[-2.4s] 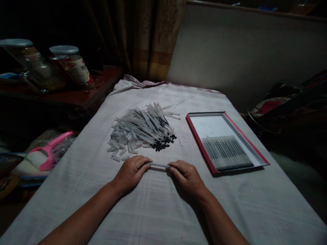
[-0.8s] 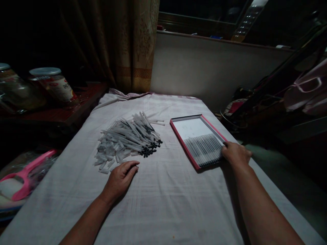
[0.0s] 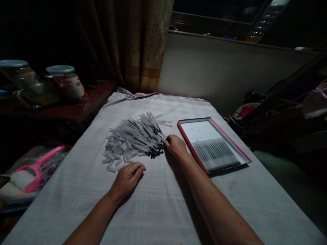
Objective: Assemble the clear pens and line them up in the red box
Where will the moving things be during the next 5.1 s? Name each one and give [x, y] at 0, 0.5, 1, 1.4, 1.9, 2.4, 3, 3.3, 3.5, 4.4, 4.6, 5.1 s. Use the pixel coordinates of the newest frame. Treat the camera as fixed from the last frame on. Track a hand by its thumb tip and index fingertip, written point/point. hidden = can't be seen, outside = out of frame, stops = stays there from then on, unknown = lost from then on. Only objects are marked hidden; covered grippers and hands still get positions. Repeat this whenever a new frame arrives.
clear pen barrel: [163, 139] [171, 147] [148, 157] [148, 158] [148, 158] [150, 160] [151, 163] [152, 163] [152, 163] [155, 165] [155, 166] [157, 168]
thin black ink refill: hidden hidden [165, 137] [169, 133] [172, 148] [167, 152] [165, 156] hidden hidden hidden hidden hidden
small black end plug: hidden hidden hidden hidden hidden hidden hidden hidden [162, 152] [164, 164] [165, 165] [165, 168]
left hand: [143, 167]/[144, 172] [141, 166]/[143, 156] [142, 166]/[144, 160] [140, 164]/[144, 158] [140, 165]/[144, 158] [142, 166]/[146, 159] [144, 167]/[148, 161] [144, 168]/[147, 162] [144, 168]/[147, 162] [146, 171]/[150, 164] [146, 171]/[151, 165] [147, 172]/[151, 167]
right hand: [165, 140]/[167, 141] [176, 146]/[175, 149] [166, 135]/[167, 133] [179, 134]/[178, 134] [187, 142]/[186, 144] [182, 145]/[180, 147] [179, 148]/[177, 148] [167, 154]/[163, 148] [164, 154]/[161, 151] [163, 165]/[163, 164] [166, 167]/[162, 165] [166, 167]/[163, 172]

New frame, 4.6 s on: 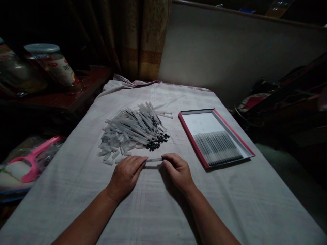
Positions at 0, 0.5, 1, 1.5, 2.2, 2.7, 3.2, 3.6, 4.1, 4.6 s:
clear pen barrel: [153, 160] [155, 162] [154, 163] [154, 163] [155, 162] [155, 162] [155, 163] [156, 164] [155, 161] [162, 155]
left hand: [144, 165]/[149, 159] [144, 166]/[149, 161] [145, 166]/[149, 161] [145, 166]/[148, 161] [145, 166]/[149, 161] [145, 166]/[149, 161] [145, 166]/[149, 162] [145, 166]/[149, 162] [146, 163]/[149, 158] [141, 151]/[140, 149]
right hand: [164, 161]/[161, 159] [165, 161]/[161, 165] [165, 163]/[162, 164] [165, 164]/[163, 164] [165, 164]/[162, 160] [165, 165]/[162, 163] [165, 164]/[162, 165] [165, 163]/[164, 170] [165, 164]/[161, 163] [173, 159]/[169, 159]

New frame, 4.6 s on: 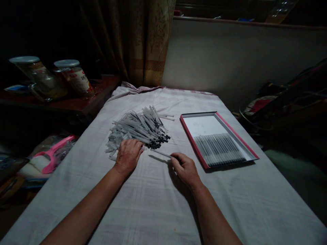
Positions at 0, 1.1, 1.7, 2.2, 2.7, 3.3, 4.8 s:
clear pen barrel: [162, 154] [156, 163] [155, 163] [226, 132] [234, 142] hidden hidden
left hand: [143, 149]/[142, 148] [147, 164]/[149, 162] [147, 164]/[149, 164] [145, 161]/[148, 153] [145, 160]/[149, 155] [145, 158]/[147, 157] [140, 156]/[143, 153]
right hand: [172, 158]/[169, 158] [165, 166]/[161, 166] [163, 165]/[160, 168] [227, 142]/[224, 140] [242, 145]/[242, 145] unknown

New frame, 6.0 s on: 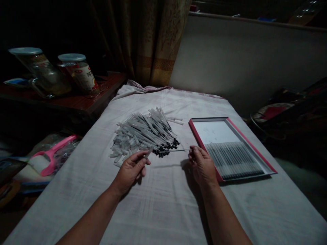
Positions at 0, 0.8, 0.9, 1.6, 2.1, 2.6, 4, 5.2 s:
clear pen barrel: [147, 153] [159, 165] [157, 164] [157, 164] [156, 163] [161, 167] stops
thin black ink refill: [176, 150] [174, 159] [169, 161] hidden hidden hidden hidden hidden
small black end plug: hidden hidden hidden [168, 152] [170, 153] [169, 167] hidden hidden
left hand: [147, 159]/[148, 153] [153, 169]/[158, 163] [154, 170]/[158, 164] [152, 168]/[155, 163] [152, 167]/[154, 162] [155, 170]/[158, 166] stops
right hand: [192, 146]/[190, 148] [190, 150]/[185, 152] [181, 154]/[177, 155] [169, 155]/[166, 150] [172, 155]/[170, 154] [171, 169]/[166, 166] [170, 171]/[168, 171] [171, 172]/[167, 170]

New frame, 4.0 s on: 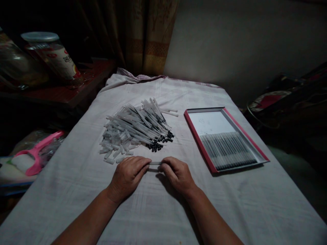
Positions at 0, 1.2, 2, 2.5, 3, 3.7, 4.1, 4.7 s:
clear pen barrel: [155, 163] [155, 163] [156, 164] [155, 163] [161, 155] [157, 159] [164, 156] [158, 158]
left hand: [148, 166]/[151, 161] [148, 166]/[151, 162] [148, 166]/[152, 163] [147, 166]/[150, 161] [127, 155]/[130, 152] [136, 159]/[139, 156] [137, 159]/[142, 153] [138, 153]/[136, 155]
right hand: [163, 165]/[160, 165] [164, 166]/[160, 164] [164, 164]/[162, 170] [164, 166]/[159, 165] [175, 160]/[170, 158] [177, 161]/[171, 160] [180, 159]/[175, 158] [175, 161]/[170, 160]

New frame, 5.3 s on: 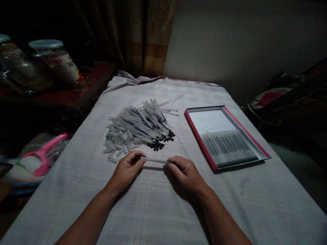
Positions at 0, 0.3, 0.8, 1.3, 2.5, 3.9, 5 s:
clear pen barrel: [157, 161] [155, 162] [154, 162] [209, 133] [242, 139] hidden hidden
clear pen cap: [144, 159] [142, 160] [141, 159] [200, 125] hidden hidden hidden
left hand: [147, 159]/[145, 159] [145, 160]/[145, 161] [145, 160]/[143, 160] [145, 155]/[143, 148] [147, 157]/[145, 153] [148, 159]/[147, 154] unknown
right hand: [168, 165]/[164, 165] [167, 165]/[163, 168] [165, 166]/[160, 167] [219, 144]/[213, 140] [253, 145]/[248, 143] [229, 136]/[234, 130] [220, 141]/[226, 133]

